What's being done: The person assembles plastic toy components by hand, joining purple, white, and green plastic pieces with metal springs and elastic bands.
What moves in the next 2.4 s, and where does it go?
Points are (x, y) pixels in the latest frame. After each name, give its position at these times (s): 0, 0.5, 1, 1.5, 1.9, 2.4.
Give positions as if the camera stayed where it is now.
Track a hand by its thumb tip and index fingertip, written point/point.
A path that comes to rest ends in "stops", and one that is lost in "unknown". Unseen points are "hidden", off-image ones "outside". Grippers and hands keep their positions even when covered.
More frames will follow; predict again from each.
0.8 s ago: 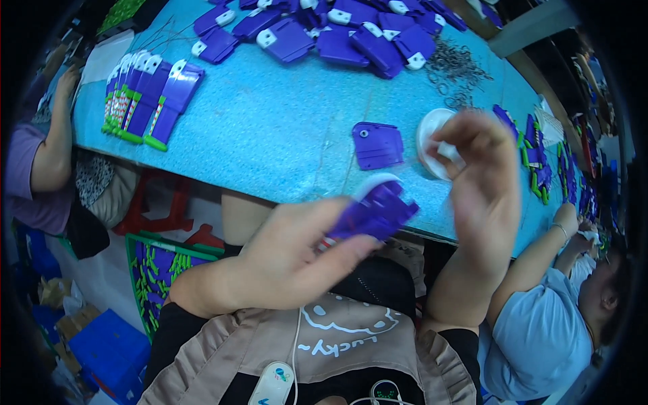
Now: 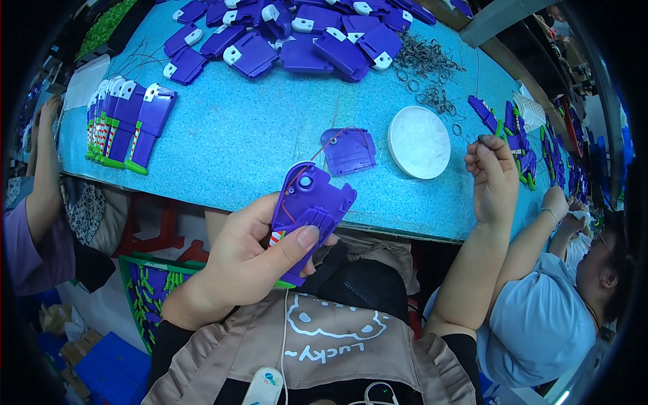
purple toy wing assembly with wires: (307, 218) (331, 209) (357, 231) (317, 197) (310, 180) (339, 227)
purple plastic cover with white corner: (348, 151) (348, 151) (348, 151) (348, 151) (377, 207) (362, 213)
small metal spring: (483, 141) (463, 156) (367, 204) (318, 166) (309, 145) hidden
left hand: (314, 231)/(322, 212) (338, 228)/(343, 205) (355, 256)/(358, 246) (317, 224)/(321, 205) (303, 220)/(314, 177) (347, 247)/(341, 235)
right hand: (486, 145)/(480, 135) (463, 166)/(486, 148) (375, 205)/(386, 196) (357, 196)/(371, 138) (386, 213)/(398, 177) (367, 224)/(378, 209)

